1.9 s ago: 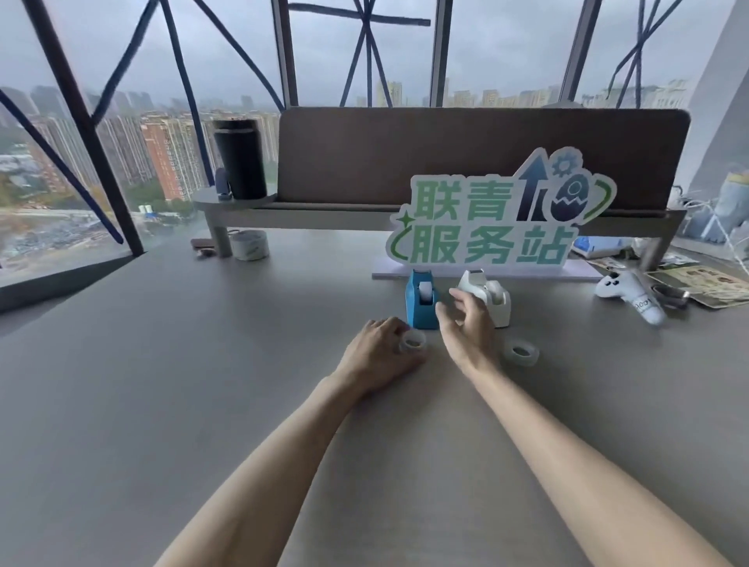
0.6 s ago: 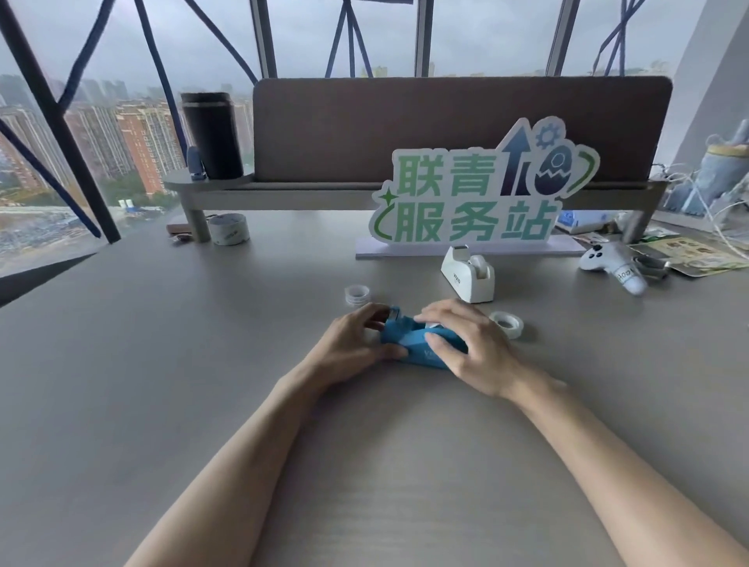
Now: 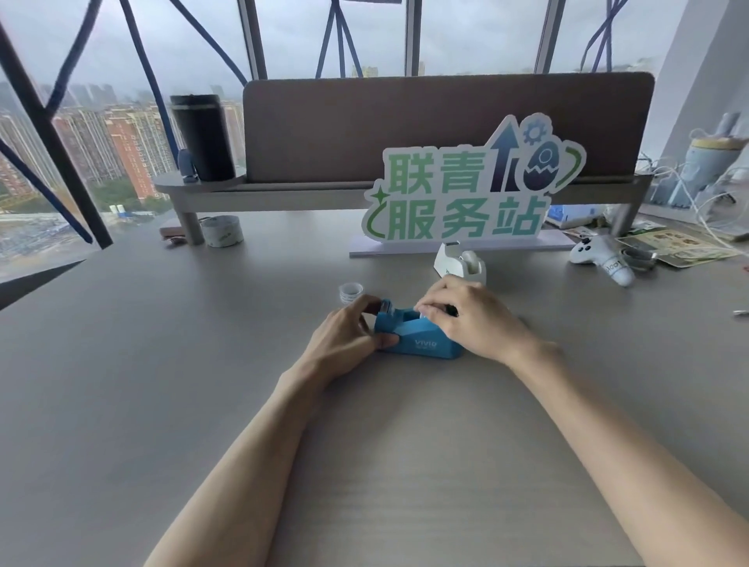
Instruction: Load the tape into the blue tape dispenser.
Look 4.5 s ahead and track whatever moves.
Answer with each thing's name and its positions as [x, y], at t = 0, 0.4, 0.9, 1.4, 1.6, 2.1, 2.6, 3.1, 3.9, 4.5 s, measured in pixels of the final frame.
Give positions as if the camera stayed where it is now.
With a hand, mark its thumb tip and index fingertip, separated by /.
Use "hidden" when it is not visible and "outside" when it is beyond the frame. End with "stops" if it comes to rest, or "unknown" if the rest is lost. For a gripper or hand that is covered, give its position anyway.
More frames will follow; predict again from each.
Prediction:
blue tape dispenser: [417, 334] [415, 317] [409, 311] stops
clear tape roll with printed core: [351, 292] [351, 292] [351, 292] [351, 292] [351, 292] [351, 292] [353, 291] [343, 310] [389, 292] [411, 294]
empty white tape core: hidden [434, 286] [415, 320] [418, 318] [428, 317] [424, 333] [429, 342] stops
small white dispenser hub: hidden [433, 287] [413, 320] [409, 319] [401, 313] [398, 343] [395, 343] [395, 343] [430, 285] [420, 293]
left hand: [396, 338]/[391, 305] [395, 323]/[382, 294] [432, 333]/[407, 314] [420, 329]/[401, 316] [411, 321]/[394, 309] [403, 348]/[400, 336] [349, 300]/[356, 299] [352, 309]/[341, 313] [374, 286]/[392, 300] [404, 296]/[414, 306]
right hand: [421, 308]/[415, 308] [437, 279]/[428, 270] [418, 306]/[417, 304] [415, 310]/[425, 304] [424, 307]/[434, 304] [416, 337]/[424, 331] [419, 338]/[417, 329] [419, 341]/[415, 330] [432, 289]/[437, 289] [427, 306]/[431, 300]

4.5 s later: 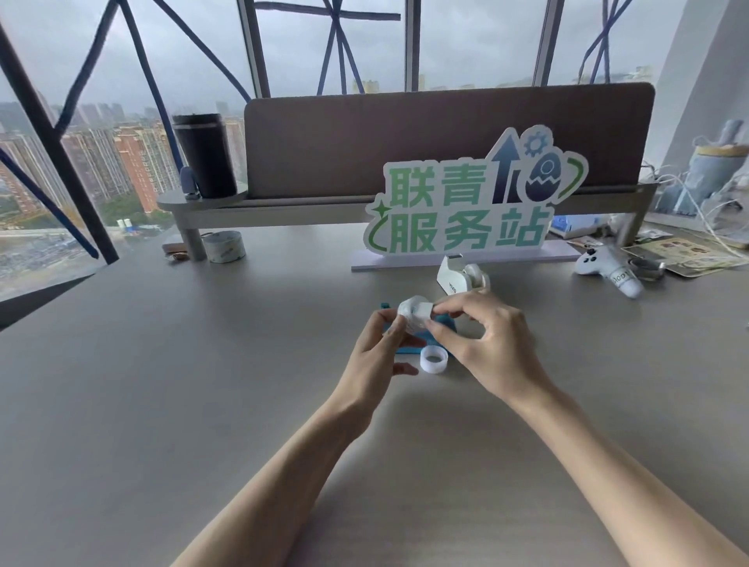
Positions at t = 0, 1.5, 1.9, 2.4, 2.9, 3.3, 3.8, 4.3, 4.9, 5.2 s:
clear tape roll with printed core: [413, 312] [420, 320] [420, 321] [421, 315] [421, 321] [424, 322] [417, 287] [429, 301] [429, 307] [426, 310]
small white dispenser hub: [423, 310] hidden hidden hidden hidden hidden [423, 288] [435, 302] [434, 309] hidden
left hand: [406, 314]/[416, 323] [402, 317]/[407, 312] [396, 317]/[401, 307] [396, 314]/[402, 309] [398, 322]/[404, 327] [401, 316]/[401, 330] [391, 286]/[390, 295] [404, 300]/[397, 310] stops
right hand: [430, 323]/[434, 317] [419, 329]/[417, 311] [425, 334]/[419, 309] [423, 327]/[420, 306] [427, 333]/[422, 309] [425, 334]/[421, 308] [419, 293]/[418, 269] [431, 306]/[427, 292] [441, 311]/[430, 289] [443, 314]/[429, 308]

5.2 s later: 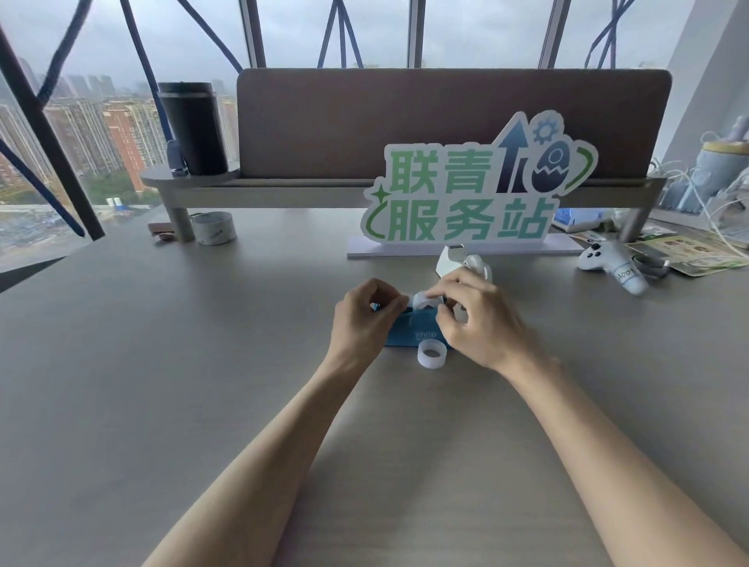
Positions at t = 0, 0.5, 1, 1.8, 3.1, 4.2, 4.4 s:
blue tape dispenser: [417, 326] [417, 326] [417, 326] [417, 326] [403, 319] [393, 276] [394, 277]
clear tape roll with printed core: [426, 302] [425, 302] [426, 302] [426, 302] [416, 301] [395, 262] [396, 262]
left hand: [403, 296]/[399, 303] [402, 293]/[399, 300] [361, 286]/[361, 293] [370, 306]/[364, 303] [366, 313]/[353, 322] [383, 291]/[377, 278] [378, 301]/[377, 292]
right hand: [444, 306]/[429, 300] [437, 312]/[427, 296] [425, 315]/[425, 277] [424, 316]/[427, 281] [414, 327]/[425, 283] [394, 289]/[406, 270] [411, 305]/[415, 278]

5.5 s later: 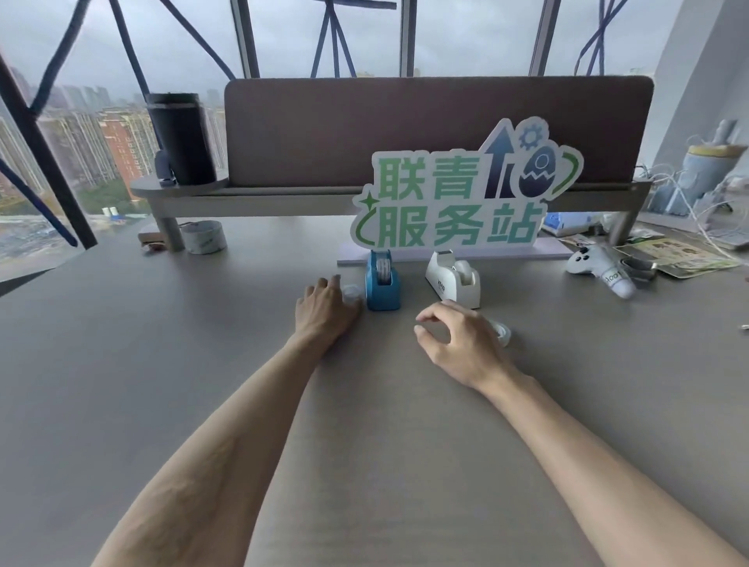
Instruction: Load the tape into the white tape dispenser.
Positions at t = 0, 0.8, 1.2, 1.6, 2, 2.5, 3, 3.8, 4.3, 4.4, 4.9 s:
white tape dispenser: [454, 281] [450, 280] [432, 304] [417, 356] [422, 359] [424, 362] [421, 338] [423, 344] stops
translucent tape roll: [500, 333] [500, 333] [500, 333] [500, 333] [500, 333] [500, 333] [500, 333] [500, 333] [500, 333] [492, 327] [470, 293]
thin white tape roll: [463, 270] [463, 271] [453, 286] [438, 332] [439, 332] [436, 333] [448, 308] [434, 345] [445, 363] stops
small white dispenser hub: hidden hidden hidden [437, 335] [437, 336] [436, 335] [446, 309] [420, 340] [421, 338] [421, 337] [415, 324]
left hand: [358, 295]/[336, 277] [368, 323]/[375, 320] [390, 326]/[382, 296] [414, 368]/[393, 321] [414, 363]/[398, 315] [412, 361]/[396, 315] [413, 338]/[387, 298] [427, 349]/[414, 339] [422, 350]/[413, 330] [421, 348]/[414, 331] [417, 334]/[408, 324]
right hand: [418, 327]/[420, 322] [447, 291]/[474, 287] [440, 317]/[456, 289] [439, 372]/[437, 328] [438, 355]/[422, 312] [439, 324]/[433, 317] [456, 301]/[450, 291] [429, 330]/[437, 328] [483, 321]/[485, 322] [488, 330]/[491, 308] [472, 297]/[465, 291]

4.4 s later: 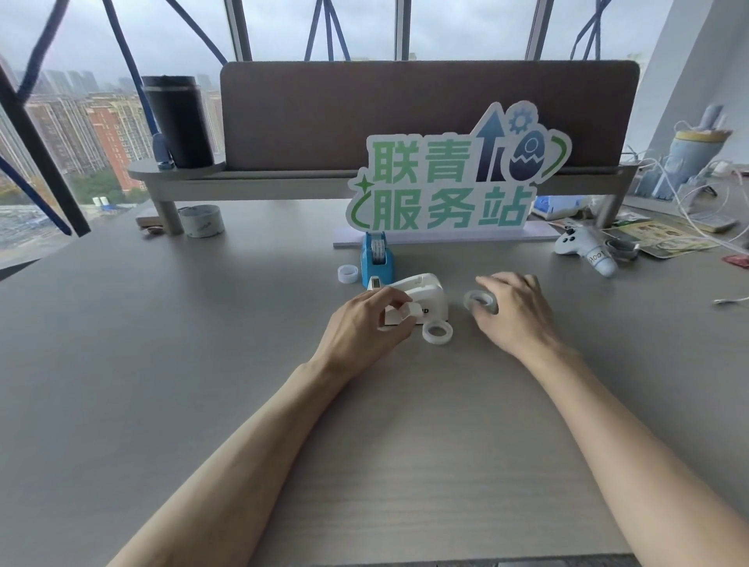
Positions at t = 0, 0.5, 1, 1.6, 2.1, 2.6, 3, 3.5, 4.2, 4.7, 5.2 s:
translucent tape roll: [480, 302] [459, 268] [419, 279] [414, 278] [412, 277] [415, 277] [417, 280] [413, 278] [412, 274] [413, 288] [415, 282]
small white dispenser hub: [413, 310] [408, 297] [415, 283] [408, 284] [408, 282] [411, 281] [412, 283] [410, 281] [413, 278] [412, 293] [414, 286]
left hand: [414, 320]/[407, 305] [409, 306]/[401, 298] [421, 291]/[407, 284] [415, 285]/[398, 288] [413, 284]/[395, 285] [411, 286]/[408, 279] [410, 291]/[410, 279] [409, 283]/[405, 277] [404, 278]/[394, 253] [410, 291]/[404, 289] [416, 287]/[409, 286]
right hand: [477, 305]/[480, 285] [461, 272]/[455, 267] [433, 274]/[423, 287] [423, 282]/[416, 286] [418, 284]/[415, 287] [416, 285]/[415, 283] [421, 285]/[418, 286] [414, 286]/[417, 291] [421, 278]/[415, 275] [413, 288]/[411, 281] [420, 284]/[412, 275]

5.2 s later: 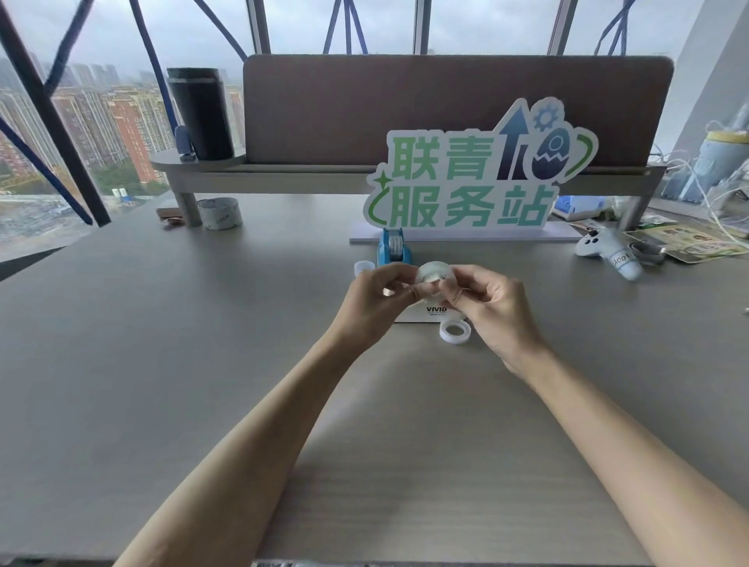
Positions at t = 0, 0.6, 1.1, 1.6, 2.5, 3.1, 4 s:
left hand: [436, 285]/[428, 283] [426, 277]/[428, 261] [408, 272]/[413, 279] [413, 276]/[416, 283] [420, 268]/[415, 258] [413, 278]/[412, 274] [409, 273]/[406, 267]
right hand: [441, 282]/[433, 272] [449, 281]/[443, 265] [448, 275]/[440, 267] [446, 278]/[434, 269] [463, 279]/[449, 261] [454, 275]/[443, 260] [450, 290]/[445, 267]

